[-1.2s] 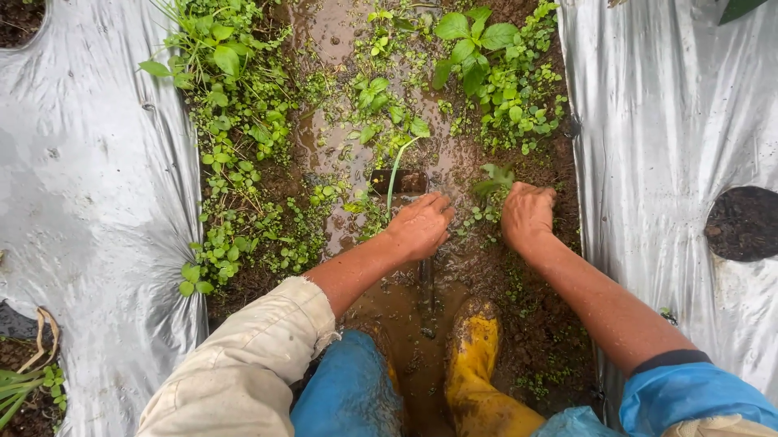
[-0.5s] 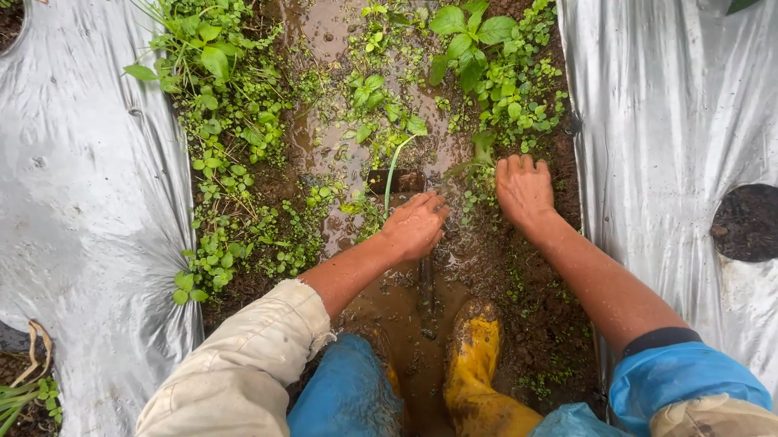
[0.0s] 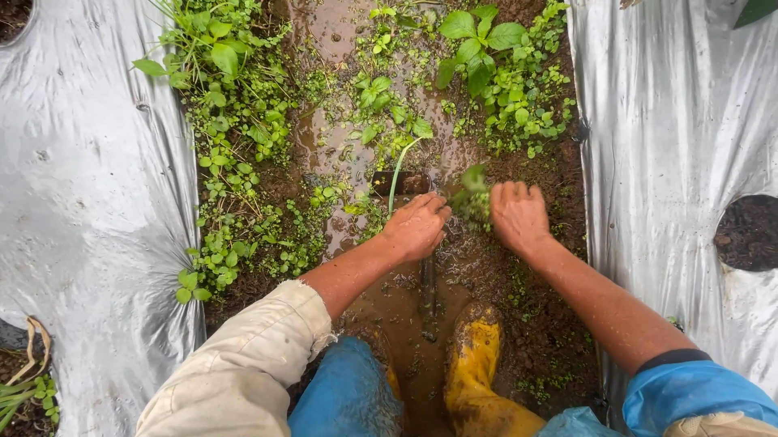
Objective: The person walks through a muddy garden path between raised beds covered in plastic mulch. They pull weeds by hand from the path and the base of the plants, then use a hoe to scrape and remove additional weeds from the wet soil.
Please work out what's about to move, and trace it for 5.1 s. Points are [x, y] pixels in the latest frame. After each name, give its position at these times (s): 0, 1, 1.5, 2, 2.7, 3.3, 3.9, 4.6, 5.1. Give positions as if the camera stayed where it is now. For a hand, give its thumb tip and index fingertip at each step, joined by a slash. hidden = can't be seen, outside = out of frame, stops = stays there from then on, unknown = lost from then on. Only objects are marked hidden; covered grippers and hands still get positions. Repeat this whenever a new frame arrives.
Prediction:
short-handled hoe: [425, 226] [425, 226] [425, 226] [425, 226] [425, 226] [438, 209] [453, 108] [436, 139] [451, 129]
bunch of green weeds: [473, 194] [480, 174] [478, 152] [431, 169] [388, 220] [391, 226] [391, 223] [395, 223] [391, 232]
left hand: [442, 234]/[448, 210] [450, 233]/[456, 209] [442, 220]/[447, 196] [399, 214]/[402, 189] [370, 236]/[381, 203] [386, 242]/[376, 223] [388, 234]/[376, 219] [389, 223]/[383, 201] [387, 221]/[387, 192]
right hand: [503, 206]/[509, 197] [508, 186]/[514, 177] [503, 163]/[506, 155] [450, 204]/[460, 193] [416, 225]/[423, 217] [426, 225]/[436, 224] [438, 159]/[448, 162] [432, 202]/[440, 201] [440, 186]/[447, 186]

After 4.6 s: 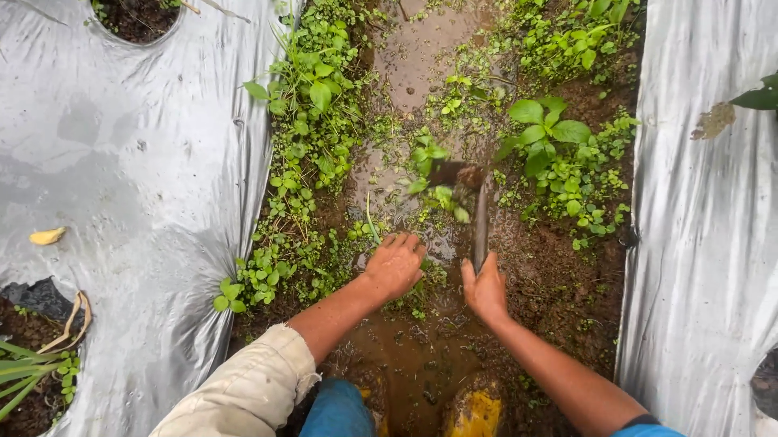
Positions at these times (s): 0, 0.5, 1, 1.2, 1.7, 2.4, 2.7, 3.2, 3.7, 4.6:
short-handled hoe: [483, 206] [500, 202] [477, 232] [465, 273] [483, 235] [445, 270] [488, 169] [462, 169] [467, 180] [439, 150]
bunch of green weeds: [425, 277] [421, 285] [421, 285] [421, 285] [423, 286] [414, 290] [412, 287] [409, 287] stops
left hand: [420, 275]/[418, 252] [419, 273]/[425, 245] [422, 268]/[430, 236] [423, 273]/[432, 242] [418, 286]/[424, 262] [417, 281]/[412, 266] [415, 266]/[411, 247] [406, 259]/[403, 239] [407, 260]/[405, 235] [401, 268]/[394, 250]
right hand: [466, 266]/[473, 265] [479, 253]/[484, 254] [466, 291]/[472, 287] [457, 331]/[464, 328] [470, 294]/[476, 292] [443, 321]/[450, 319] [461, 223]/[471, 225] [448, 224]/[460, 221] [450, 237]/[457, 235] [429, 203]/[439, 198]

